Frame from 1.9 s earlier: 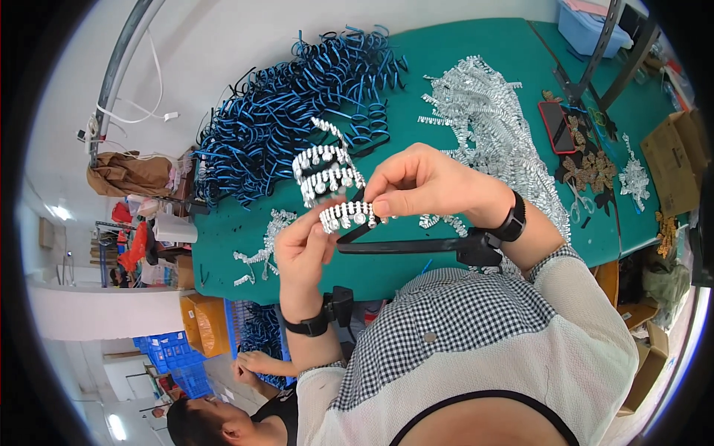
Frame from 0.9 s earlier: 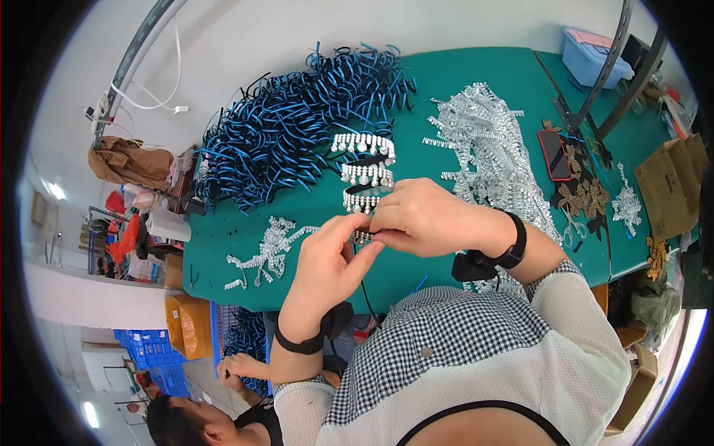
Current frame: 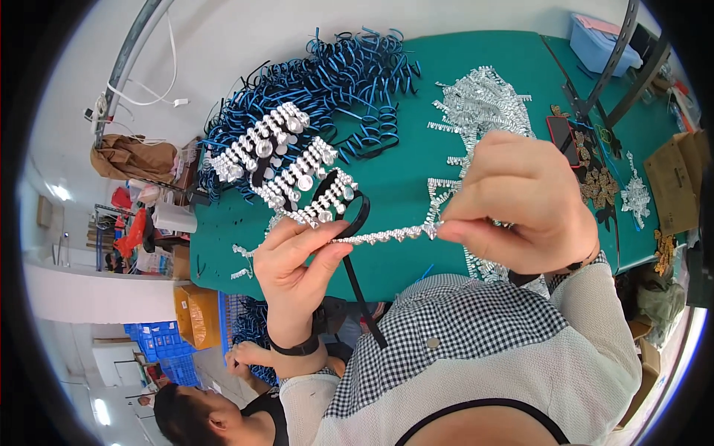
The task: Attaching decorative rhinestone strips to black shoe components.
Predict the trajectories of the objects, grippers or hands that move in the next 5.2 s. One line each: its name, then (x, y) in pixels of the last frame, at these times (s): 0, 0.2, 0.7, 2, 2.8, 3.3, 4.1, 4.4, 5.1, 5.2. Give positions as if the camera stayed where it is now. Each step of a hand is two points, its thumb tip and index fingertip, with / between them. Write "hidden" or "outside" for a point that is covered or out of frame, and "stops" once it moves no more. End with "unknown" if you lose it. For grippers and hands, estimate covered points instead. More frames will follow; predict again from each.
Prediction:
black spiral strap with rhinestone trim: (297, 178) (296, 180) (310, 190) (359, 175) (329, 175) (300, 185) (308, 244) (314, 236) (309, 300) (309, 304)
left hand: (351, 250)/(336, 223) (354, 253)/(336, 229) (363, 271)/(342, 245) (342, 258)/(349, 228) (361, 232)/(364, 215) (353, 238)/(349, 219) (377, 275)/(361, 268) (383, 278)/(363, 264) (292, 254)/(331, 224) (293, 253)/(333, 225)
right hand: (453, 228)/(459, 219) (455, 202)/(466, 194) (435, 189)/(436, 183) (410, 193)/(404, 202) (406, 205)/(407, 199) (444, 237)/(453, 224) (433, 198)/(432, 185) (424, 203)/(414, 189) (394, 233)/(376, 190) (399, 237)/(379, 212)

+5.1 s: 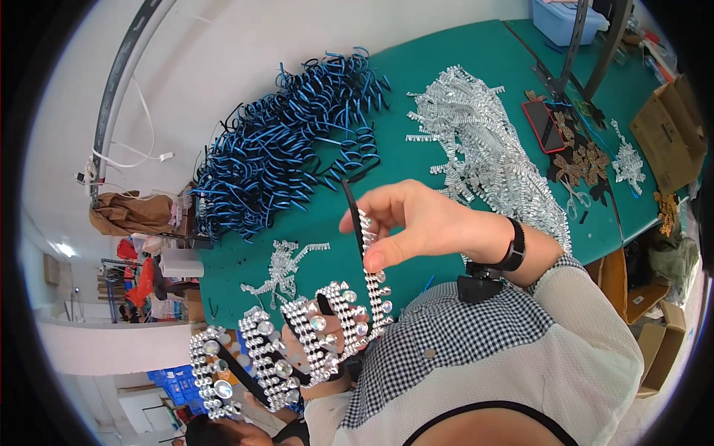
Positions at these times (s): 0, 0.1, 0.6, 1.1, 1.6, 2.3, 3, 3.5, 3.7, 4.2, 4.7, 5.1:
black spiral strap with rhinestone trim: (303, 338) (305, 341) (301, 344) (306, 338) (297, 239) (278, 292) (280, 294) (282, 295) (284, 296) (289, 291) (298, 266) (306, 259)
left hand: (285, 296)/(315, 263) (287, 294)/(318, 263) (308, 306)/(327, 267) (338, 321)/(333, 303) (335, 260)/(344, 244) (342, 283)/(333, 272) (356, 287)/(345, 280) (359, 289)/(348, 279) (360, 290)/(346, 278) (361, 289)/(352, 274) (357, 279)/(355, 267) (362, 269)/(366, 270)
right hand: (365, 269)/(347, 228) (368, 274)/(350, 251) (363, 265)/(367, 255) (355, 243)/(352, 243) (350, 218)/(371, 222) (357, 218)/(342, 192) (364, 229)/(371, 222) (366, 225)/(368, 210) (368, 219)/(361, 207) (370, 206)/(366, 161) (359, 213)/(366, 227) (372, 209)/(373, 219)

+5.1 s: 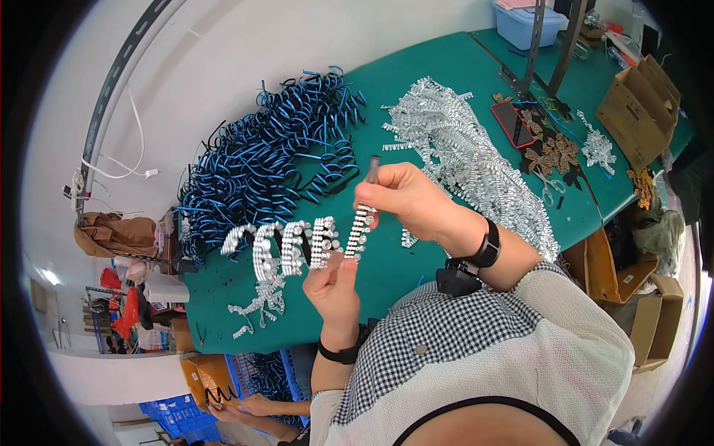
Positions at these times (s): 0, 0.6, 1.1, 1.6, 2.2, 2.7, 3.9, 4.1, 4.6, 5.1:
black spiral strap with rhinestone trim: (297, 248) (417, 195) (576, 306) outside hidden hidden hidden hidden hidden hidden
black spiral strap: hidden hidden hidden hidden hidden (328, 178) (347, 202) (338, 218) (284, 242) (294, 273)
left hand: (351, 260)/(354, 262) (411, 256)/(413, 213) (429, 233)/(441, 225) (426, 222)/(429, 221) (380, 243)/(382, 241) (362, 258)/(363, 257) (332, 229)/(333, 217) (331, 241)/(331, 226) (333, 261)/(327, 247) (291, 279)/(290, 269)
right hand: (358, 193)/(359, 206) (454, 175)/(439, 187) (564, 280)/(556, 282) (527, 401)/(523, 402) (489, 217)/(490, 218) (345, 187)/(342, 176) (359, 205)/(354, 208) (356, 213)/(348, 218) (321, 250)/(320, 242) (310, 279)/(308, 271)

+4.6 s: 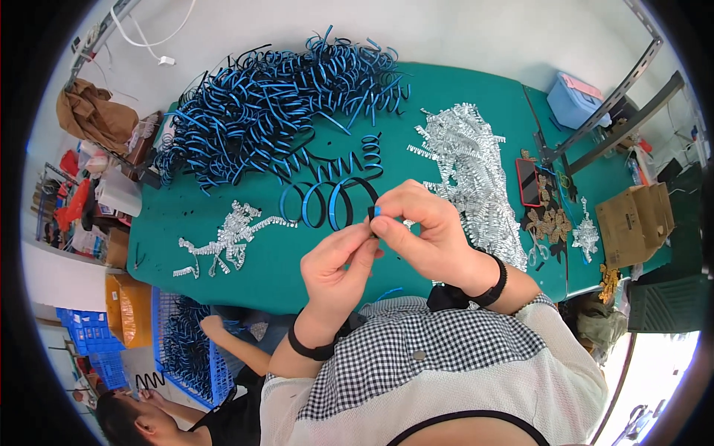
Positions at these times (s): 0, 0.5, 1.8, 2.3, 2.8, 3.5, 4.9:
black spiral strap: (329, 204) (335, 246) (350, 270) (357, 263) (367, 254) (365, 265) (381, 247)
left hand: (372, 246)/(373, 229) (330, 251)/(332, 239) (346, 278)/(347, 279) (354, 276)/(353, 275) (361, 255)/(362, 260) (357, 238)/(360, 241) (374, 228)/(375, 232)
right hand: (378, 232)/(379, 222) (354, 259)/(354, 249) (370, 277)/(368, 272) (379, 279)/(376, 274) (376, 265)/(371, 259) (379, 280)/(383, 274) (394, 263)/(391, 265)

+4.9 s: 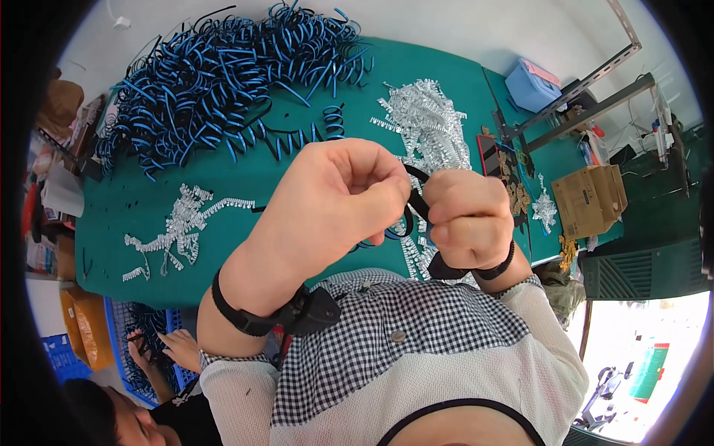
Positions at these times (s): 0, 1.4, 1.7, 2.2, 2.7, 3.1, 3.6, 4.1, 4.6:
black spiral strap: (411, 212) (388, 227) (384, 218) (394, 220) (393, 227) (378, 214) (366, 149) (360, 144) (353, 144)
left hand: (404, 189)/(404, 193) (391, 197)/(395, 187) (378, 192)/(383, 187) (379, 196)/(385, 183) (382, 198)/(388, 191) (374, 186)/(373, 182) (372, 194)/(371, 187) (367, 188)/(367, 184) (367, 191)/(368, 185)
right hand: (419, 231)/(427, 232) (398, 186)/(411, 189) (409, 184)/(401, 189) (408, 183)/(403, 177) (412, 190)/(402, 184) (403, 196)/(412, 183) (397, 191)/(406, 177) (398, 189)/(403, 172) (396, 183)/(395, 172)

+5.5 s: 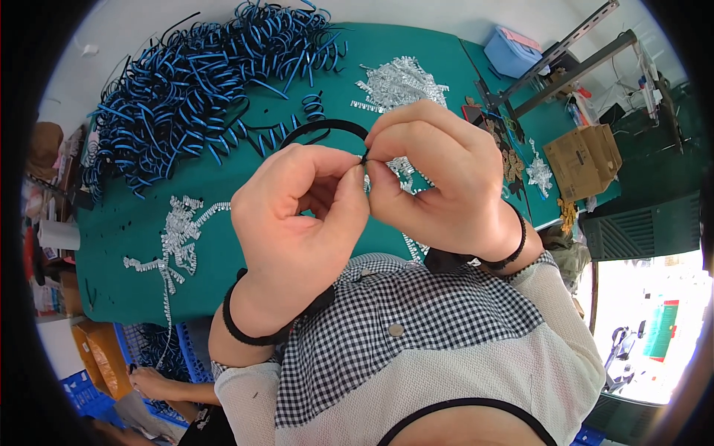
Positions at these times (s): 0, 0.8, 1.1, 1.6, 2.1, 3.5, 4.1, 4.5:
black spiral strap: (335, 134) (340, 185) (311, 180) (345, 191) (361, 195) (453, 113) (423, 136) (404, 157)
blue backing film strip: hidden (377, 128) (312, 207) (345, 211) (361, 207) (295, 241) (310, 250) (398, 239)
left hand: (355, 173)/(352, 166) (230, 171)/(242, 163) (222, 161)/(239, 150) (245, 153)/(270, 133) (336, 154)/(347, 140) (238, 321)/(240, 323) (266, 314)/(259, 307) (355, 242)/(361, 213)
right hand: (384, 162)/(384, 151) (420, 115)/(413, 119) (426, 102)/(414, 92) (361, 160)/(349, 138) (382, 159)/(372, 142) (492, 87)/(487, 78) (446, 85)/(440, 75) (429, 115)/(422, 99)

